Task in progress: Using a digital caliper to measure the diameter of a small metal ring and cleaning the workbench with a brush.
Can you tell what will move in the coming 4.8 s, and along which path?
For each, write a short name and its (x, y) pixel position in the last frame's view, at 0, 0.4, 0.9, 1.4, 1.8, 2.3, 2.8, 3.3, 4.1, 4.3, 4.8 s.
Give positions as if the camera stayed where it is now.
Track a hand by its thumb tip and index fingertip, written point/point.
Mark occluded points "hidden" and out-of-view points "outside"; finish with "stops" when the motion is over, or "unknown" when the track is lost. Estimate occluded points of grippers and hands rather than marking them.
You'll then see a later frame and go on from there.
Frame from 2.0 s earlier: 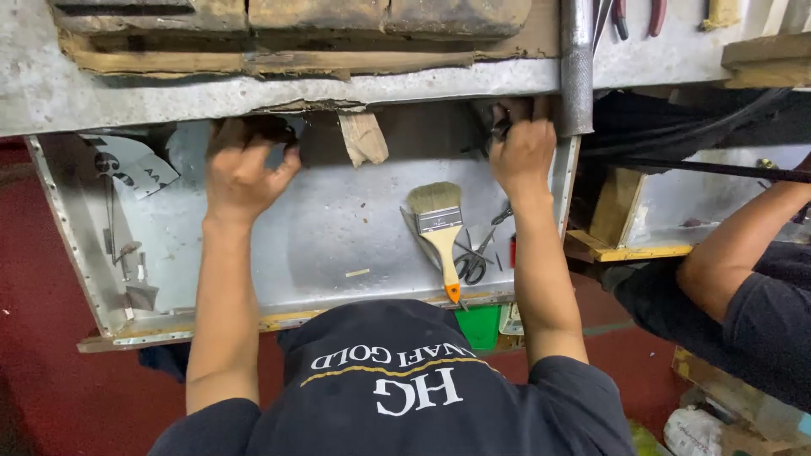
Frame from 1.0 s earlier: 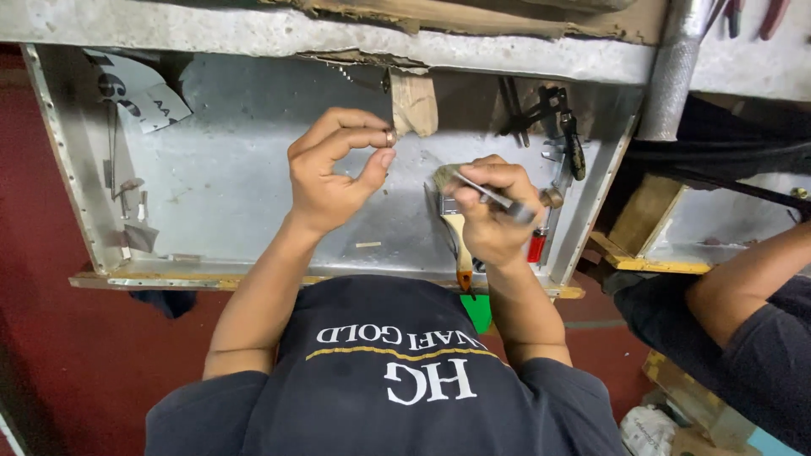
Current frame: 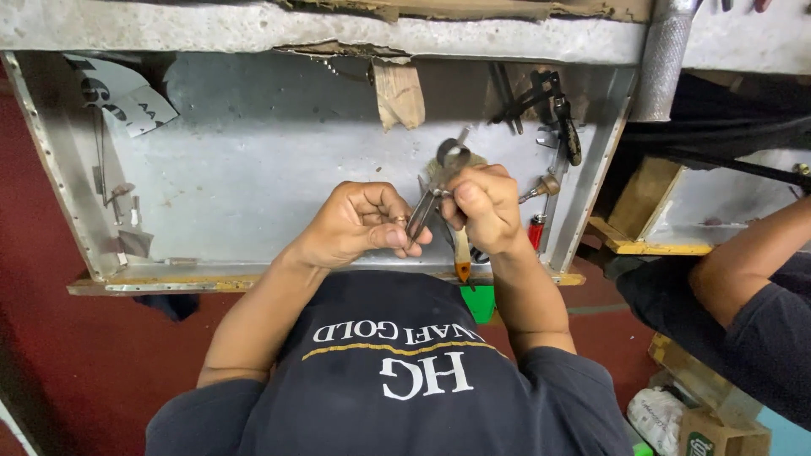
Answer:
small metal ring: (399, 222) (397, 218) (397, 214) (401, 213) (403, 214) (405, 220) (368, 130) (380, 128) stops
steel spring divider caliper: (433, 190) (431, 187) (429, 179) (429, 175) (430, 177) (430, 178) (502, 176) (448, 196) (417, 190) stops
left hand: (410, 239)/(401, 232) (404, 234)/(398, 230) (405, 231)/(397, 227) (409, 229)/(401, 226) (412, 230)/(404, 224) (415, 237)/(405, 229) (374, 148)/(368, 131) (382, 135)/(379, 124) stops
right hand: (459, 185)/(446, 216) (431, 192)/(442, 191) (453, 174)/(440, 221) (449, 173)/(439, 204) (448, 176)/(441, 194) (445, 174)/(450, 202) (471, 166)/(483, 162) (424, 184)/(417, 163) (402, 160)/(396, 155) stops

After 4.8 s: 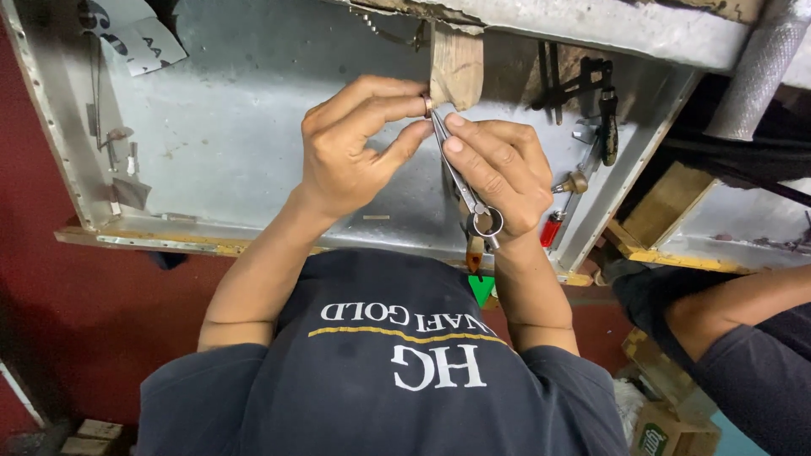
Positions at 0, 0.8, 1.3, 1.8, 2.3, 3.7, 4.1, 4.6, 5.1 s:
steel spring divider caliper: (464, 184) (461, 186) (462, 189) (457, 186) (459, 185) (485, 183) (497, 184) (468, 188) (464, 184)
left hand: (431, 117)/(424, 104) (430, 118)/(425, 107) (427, 117)/(424, 106) (427, 113)/(424, 108) (427, 111)/(423, 109) (434, 116)/(424, 109) (424, 119)/(407, 104) (427, 118)/(426, 108) (427, 119)/(424, 108)
right hand: (454, 150)/(446, 140) (452, 154)/(449, 143) (453, 188)/(447, 149) (456, 153)/(445, 138) (456, 154)/(444, 136) (497, 184)/(466, 137) (479, 162)/(473, 144) (465, 163)/(452, 145) (457, 159)/(446, 141)

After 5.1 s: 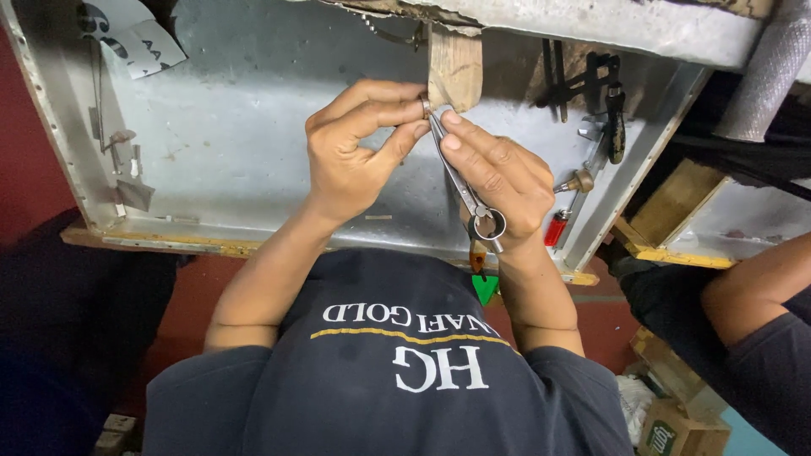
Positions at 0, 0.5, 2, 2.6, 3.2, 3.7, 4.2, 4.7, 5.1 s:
steel spring divider caliper: (463, 185) (462, 186) (470, 186) (471, 179) (476, 173) (481, 177) (481, 171) (478, 178) (482, 171)
right hand: (456, 160)/(444, 141) (457, 159)/(444, 141) (459, 155)/(447, 142) (459, 159)/(445, 133) (470, 134)/(445, 121) (469, 133)/(447, 132) (468, 128)/(445, 123) (470, 141)/(444, 137) (455, 126)/(441, 122)

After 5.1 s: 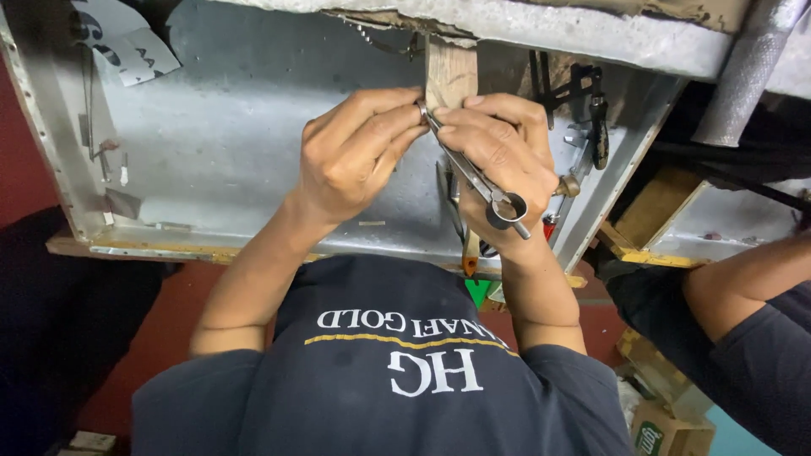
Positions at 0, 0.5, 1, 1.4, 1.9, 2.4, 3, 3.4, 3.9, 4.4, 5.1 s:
left hand: (422, 114)/(429, 109) (426, 112)/(431, 108) (421, 111)/(428, 110) (424, 121)/(420, 109) (423, 124)/(415, 117) (420, 122)/(413, 119) (418, 123)/(415, 121) (417, 123)/(415, 120) (412, 113)/(425, 114) (397, 106)/(418, 103) (423, 123)/(422, 115)
right hand: (451, 135)/(436, 132) (453, 140)/(438, 137) (458, 150)/(437, 142) (457, 143)/(438, 137) (460, 147)/(438, 142) (462, 149)/(439, 144) (457, 152)/(438, 143) (459, 152)/(441, 147) (450, 146)/(437, 143) stops

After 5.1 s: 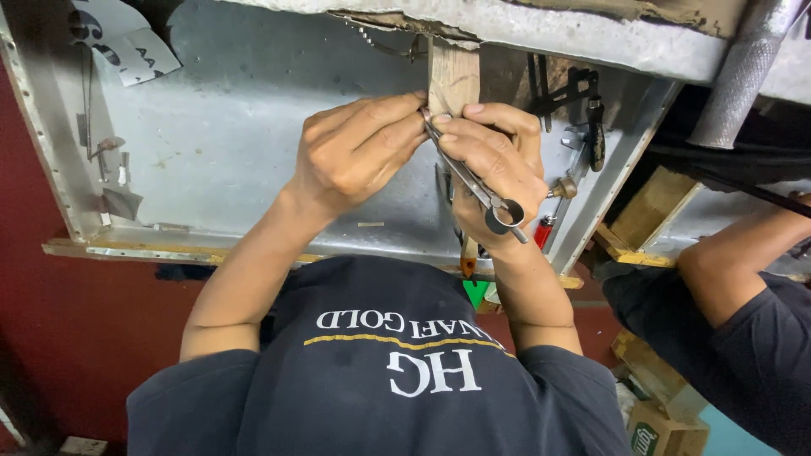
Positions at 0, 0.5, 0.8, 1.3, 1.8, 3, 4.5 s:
small metal ring: (424, 113) (422, 137) (420, 119) (421, 112) stops
steel spring divider caliper: (475, 184) (511, 189) (506, 194) (476, 194) (481, 198) (484, 190) (488, 176)
left hand: (426, 123)/(425, 115) (435, 148)/(419, 140) (415, 120)/(413, 101) (418, 113)/(426, 104) (420, 118)/(423, 114) (423, 117)/(418, 114) (423, 113)/(412, 98)
right hand: (448, 144)/(442, 142) (469, 160)/(475, 149) (466, 161)/(473, 156) (471, 210)/(449, 144) (453, 162)/(449, 150) (453, 144)/(448, 142) (462, 140)/(441, 137)

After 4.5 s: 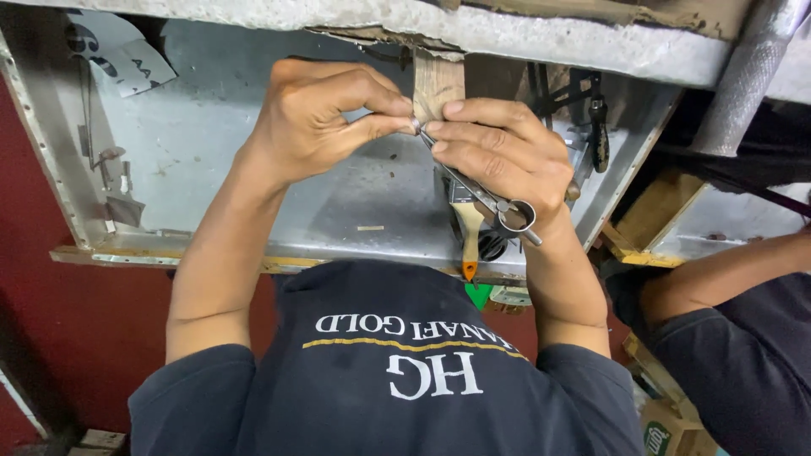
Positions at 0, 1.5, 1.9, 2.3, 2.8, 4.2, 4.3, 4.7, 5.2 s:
small metal ring: (416, 125) (415, 126) (412, 110) stops
steel spring divider caliper: (479, 191) (487, 205) (471, 206) (471, 198) (468, 197) stops
left hand: (416, 125)/(404, 111) (413, 123)/(415, 112) (407, 109)/(411, 98) (411, 109)/(411, 100) (413, 110)/(411, 103) (409, 107)/(407, 91) (411, 105)/(399, 95) stops
right hand: (452, 156)/(432, 152) (462, 176)/(451, 158) (438, 164)/(435, 152) (441, 162)/(432, 147) (435, 156)/(428, 150) (445, 157)/(427, 144) stops

